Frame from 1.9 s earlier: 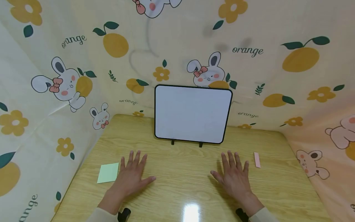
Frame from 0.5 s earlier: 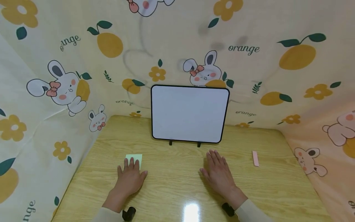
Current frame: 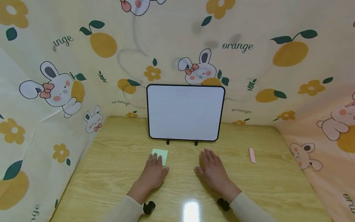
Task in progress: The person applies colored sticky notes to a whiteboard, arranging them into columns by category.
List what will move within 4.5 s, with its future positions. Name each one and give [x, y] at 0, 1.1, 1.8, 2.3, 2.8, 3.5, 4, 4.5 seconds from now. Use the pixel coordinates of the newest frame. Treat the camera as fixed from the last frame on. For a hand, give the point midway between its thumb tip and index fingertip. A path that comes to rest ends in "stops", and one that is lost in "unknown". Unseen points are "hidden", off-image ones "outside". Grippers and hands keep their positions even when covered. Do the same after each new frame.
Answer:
green sticky note pad: [159, 157] [183, 163] stops
left hand: [167, 162] [189, 173] [182, 171] [181, 171] unknown
right hand: [203, 159] [191, 167] [192, 169] [192, 169] [190, 170] [190, 169] stops

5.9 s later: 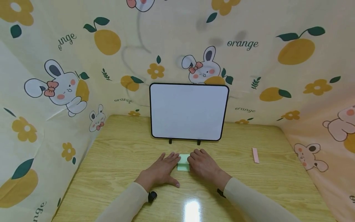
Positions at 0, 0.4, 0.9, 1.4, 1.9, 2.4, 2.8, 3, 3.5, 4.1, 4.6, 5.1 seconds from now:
green sticky note: [186, 158] [186, 158] [186, 157] [186, 156] [185, 153] [185, 150] [185, 148] [185, 147] [188, 138] [183, 117] [178, 106] [179, 104]
right hand: [195, 163] [195, 163] [196, 160] [194, 159] [195, 152] [195, 146] [195, 144] [195, 143] [198, 140] [193, 122] [188, 110] [189, 108]

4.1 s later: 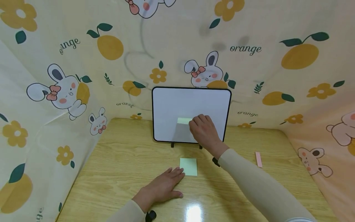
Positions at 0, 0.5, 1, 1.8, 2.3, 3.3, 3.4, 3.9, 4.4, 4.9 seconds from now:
green sticky note: [186, 121] [180, 110] stops
right hand: [196, 126] [191, 114] [192, 112] [191, 114] [188, 114] [188, 116] [188, 116] [188, 117] [188, 117] [184, 116]

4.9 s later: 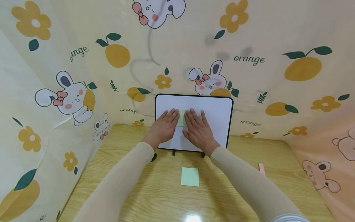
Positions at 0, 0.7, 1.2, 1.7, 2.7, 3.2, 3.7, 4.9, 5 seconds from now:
right hand: [187, 123] [190, 128] [187, 123] [190, 123] [191, 123] [191, 132] [194, 138] [200, 177] [199, 178]

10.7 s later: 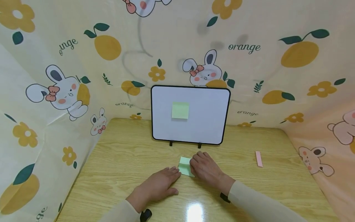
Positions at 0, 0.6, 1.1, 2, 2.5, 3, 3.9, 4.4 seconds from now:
green sticky note: [187, 161] [187, 161] [188, 159] [188, 152] [191, 138] [181, 129] [179, 124] [180, 125]
right hand: [197, 165] [197, 164] [198, 157] [199, 147] [199, 141] [190, 131] [188, 127] [188, 128]

